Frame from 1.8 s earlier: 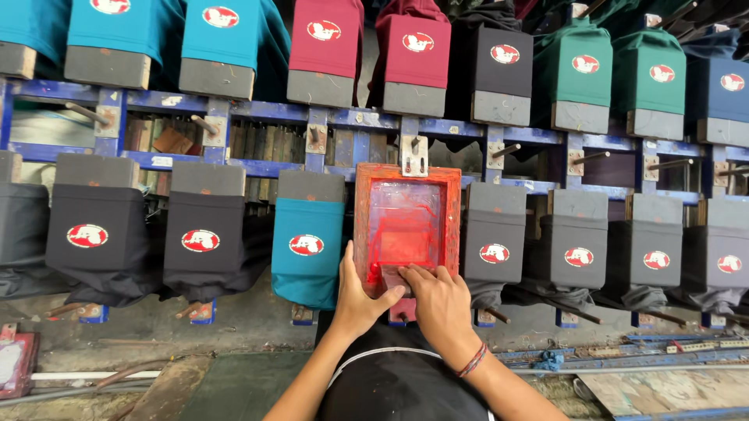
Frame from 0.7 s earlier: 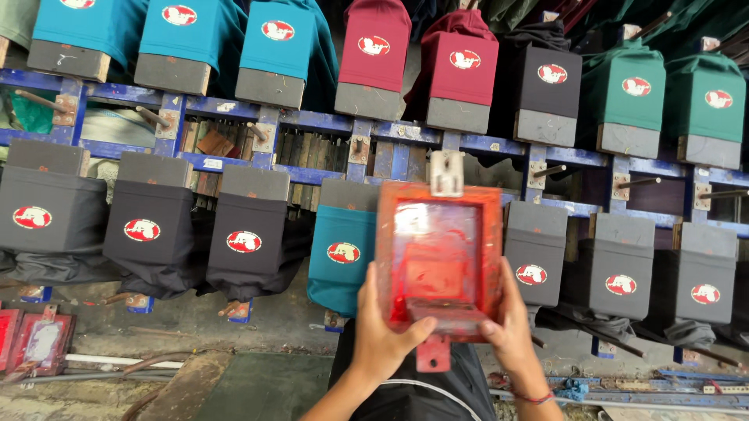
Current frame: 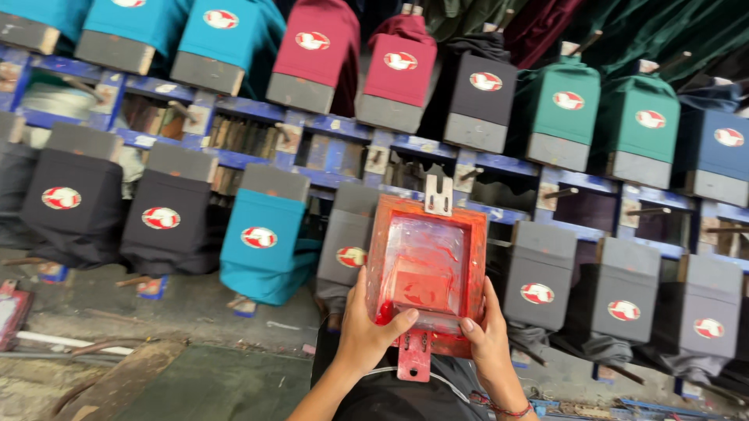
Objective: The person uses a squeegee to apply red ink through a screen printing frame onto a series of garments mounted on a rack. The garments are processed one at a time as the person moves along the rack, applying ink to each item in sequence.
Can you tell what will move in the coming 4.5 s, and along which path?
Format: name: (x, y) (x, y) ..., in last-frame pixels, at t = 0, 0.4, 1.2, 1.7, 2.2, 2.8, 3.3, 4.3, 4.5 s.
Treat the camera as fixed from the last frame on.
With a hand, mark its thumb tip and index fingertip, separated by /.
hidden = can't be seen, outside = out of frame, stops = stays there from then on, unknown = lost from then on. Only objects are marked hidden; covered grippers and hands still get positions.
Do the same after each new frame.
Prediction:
red wooden screen printing frame: (426, 275) (464, 261) (461, 258) (461, 255) (459, 256) (538, 288) (568, 280) (560, 279) (559, 278)
small ink-stained squeegee: (426, 320) (463, 296) (456, 297) (456, 287) (457, 304) (532, 332) (567, 326) (553, 287) (553, 321)
left hand: (413, 314)/(371, 266) (469, 289)/(408, 252) (451, 306)/(398, 252) (448, 307)/(399, 251) (452, 314)/(396, 250) (540, 327)/(470, 270) (590, 332)/(511, 271) (550, 330)/(495, 274) (557, 339)/(495, 272)
right hand: (463, 318)/(480, 274) (487, 290)/(511, 258) (459, 326)/(462, 274) (476, 299)/(460, 289) (447, 347)/(479, 263) (577, 342)/(582, 302) (588, 332)/(608, 283) (571, 295)/(553, 287) (567, 331)/(549, 315)

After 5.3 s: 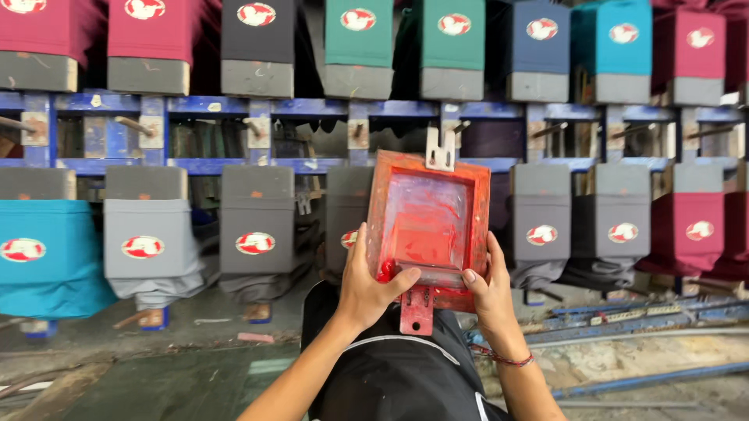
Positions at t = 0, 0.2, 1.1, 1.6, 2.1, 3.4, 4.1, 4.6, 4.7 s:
red wooden screen printing frame: (427, 229) (459, 221) (464, 212) (465, 213) (463, 214) (569, 216) (566, 212) stops
small ink-stained squeegee: (428, 276) (464, 256) (468, 256) (467, 234) (480, 262) (579, 258) (560, 240) (581, 262) (581, 262)
left hand: (421, 279)/(363, 222) (474, 251)/(403, 210) (466, 265)/(402, 220) (462, 268)/(404, 222) (466, 277)/(401, 222) (574, 258)/(500, 219) (577, 269)/(501, 220) (580, 276)/(502, 221) (578, 275)/(499, 220)
right hand: (464, 269)/(488, 230) (493, 241)/(507, 215) (480, 269)/(469, 247) (489, 240)/(469, 234) (476, 299)/(508, 211) (602, 256)/(615, 209) (585, 244)/(568, 241) (582, 294)/(624, 213) (599, 274)/(617, 215)

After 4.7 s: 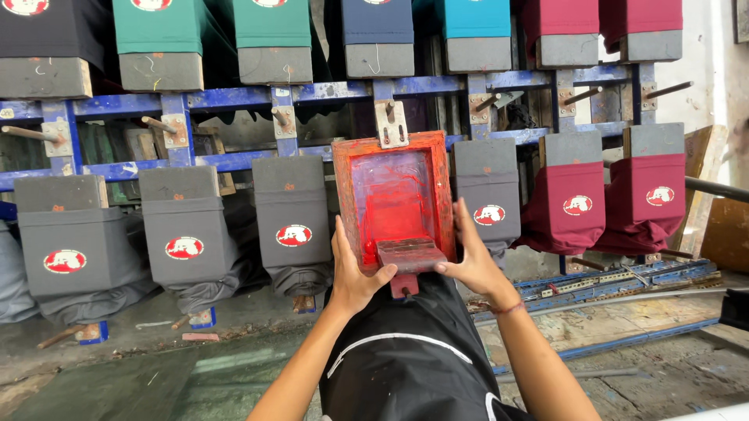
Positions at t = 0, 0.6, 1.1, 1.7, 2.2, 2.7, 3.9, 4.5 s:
red wooden screen printing frame: (393, 203) (502, 198) (509, 199) (503, 198) (504, 194) (499, 197) (608, 181) (598, 185)
small ink-stained squeegee: (410, 256) (516, 236) (522, 242) (515, 241) (512, 231) (510, 245) (618, 217) (606, 226)
left hand: (397, 272)/(335, 216) (525, 230)/(446, 192) (513, 246)/(446, 206) (505, 247)/(437, 208) (509, 251)/(439, 207) (506, 260)/(438, 209) (634, 216)/(549, 190) (608, 231)/(531, 198)
right hand: (430, 268)/(461, 200) (540, 222)/(544, 190) (548, 235)/(552, 187) (538, 238)/(555, 186) (525, 233)/(512, 235) (523, 247)/(505, 241) (645, 205)/(637, 170) (617, 235)/(606, 220)

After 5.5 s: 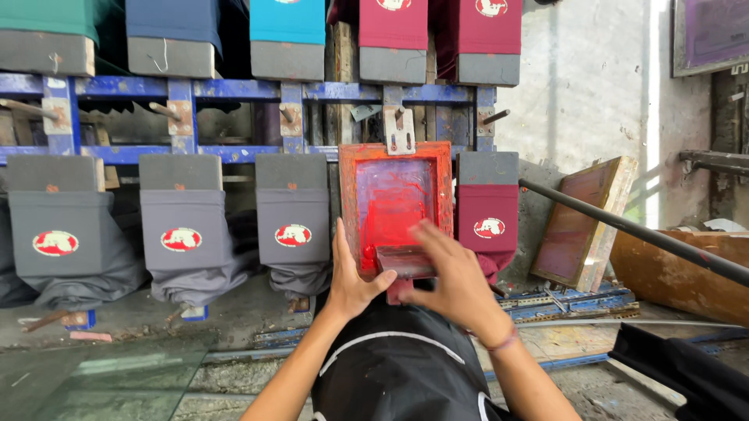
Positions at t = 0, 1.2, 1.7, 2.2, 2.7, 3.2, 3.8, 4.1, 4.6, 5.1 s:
red wooden screen printing frame: (397, 210) (507, 205) (503, 206) (508, 205) (504, 204) (502, 207) (648, 169) (671, 143) outside outside
small ink-stained squeegee: (406, 262) (517, 251) (512, 249) (505, 220) (507, 241) (515, 258) (669, 220) (691, 188) (632, 45) outside
left hand: (395, 279)/(338, 219) (516, 264)/(447, 216) (512, 264)/(440, 218) (513, 269)/(443, 217) (510, 272)/(442, 216) (507, 277)/(439, 218) (679, 224)/(578, 187) (710, 188)/(602, 160) (641, 45)/(537, 51) outside/(469, 41)
right hand: (403, 300)/(408, 228) (546, 252)/(555, 195) (542, 254)/(550, 200) (521, 226)/(505, 217) (525, 243)/(504, 231) (541, 274)/(557, 206) (714, 218)/(683, 166) (729, 183)/(702, 135) (664, 25)/outside outside

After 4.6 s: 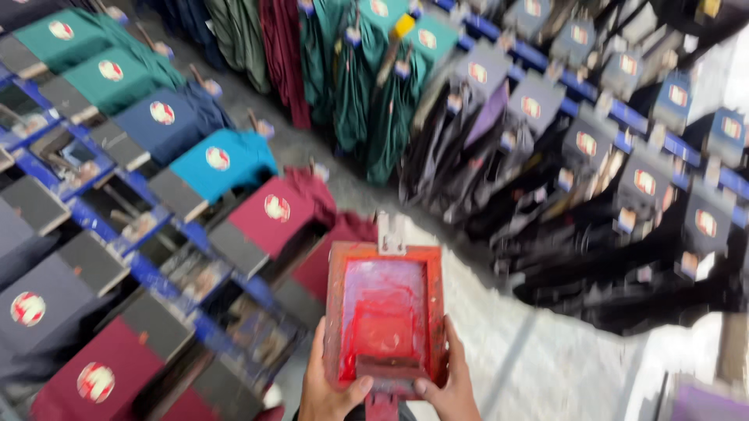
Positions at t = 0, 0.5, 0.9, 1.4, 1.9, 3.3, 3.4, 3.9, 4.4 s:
red wooden screen printing frame: (385, 316) (341, 222) (344, 217) (362, 273) (344, 271) (342, 276) stops
small ink-stained squeegee: (390, 378) (375, 250) (386, 208) (383, 245) (356, 239) (344, 267) (353, 256) (368, 243) (363, 238)
left hand: (366, 380)/(325, 319) (358, 271)/(298, 272) (389, 228)/(350, 275) (396, 263)/(393, 313) (352, 249)/(371, 310) (377, 248)/(384, 306) (379, 248)/(384, 306) (379, 237)/(382, 310) (372, 240)/(382, 304)
right hand: (420, 381)/(448, 320) (394, 227)/(384, 182) (384, 185)/(336, 165) (362, 233)/(315, 239) (341, 238)/(291, 257) (340, 253)/(343, 269) (346, 248)/(352, 263) (362, 229)/(367, 247) (350, 222)/(290, 245)

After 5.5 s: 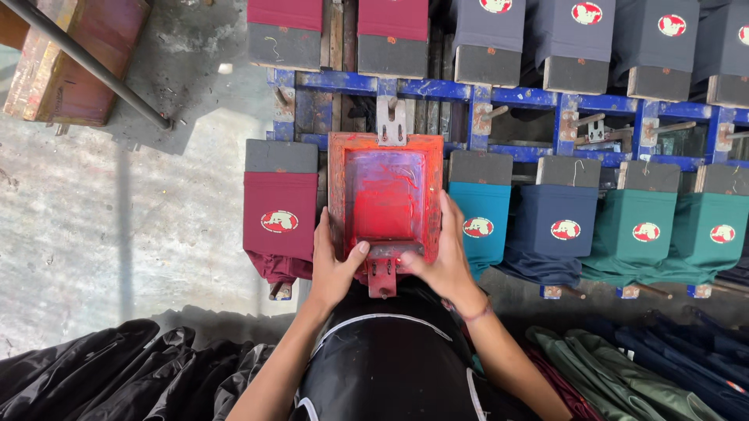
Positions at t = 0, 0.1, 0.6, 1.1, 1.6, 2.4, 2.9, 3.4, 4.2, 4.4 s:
red wooden screen printing frame: (385, 202) (387, 202) (383, 202) (380, 203) (424, 212) (495, 208) (496, 208) (496, 208) (530, 219) (590, 225)
small ink-stained squeegee: (389, 250) (386, 253) (384, 249) (383, 257) (429, 274) (498, 259) (492, 220) (494, 237) (540, 276) (591, 270)
left hand: (368, 244)/(322, 208) (370, 248)/(325, 207) (366, 252)/(323, 206) (373, 264)/(321, 205) (411, 274)/(352, 218) (491, 262)/(431, 215) (489, 263)/(434, 213) (493, 267)/(434, 214) (528, 281)/(463, 227) (600, 269)/(518, 221)
right hand: (401, 261)/(442, 191) (381, 272)/(398, 212) (403, 256)/(385, 249) (378, 285)/(382, 225) (476, 280)/(489, 215) (531, 264)/(540, 210) (504, 231)/(493, 217) (509, 242)/(493, 226) (588, 282)/(580, 222) (634, 268)/(629, 229)

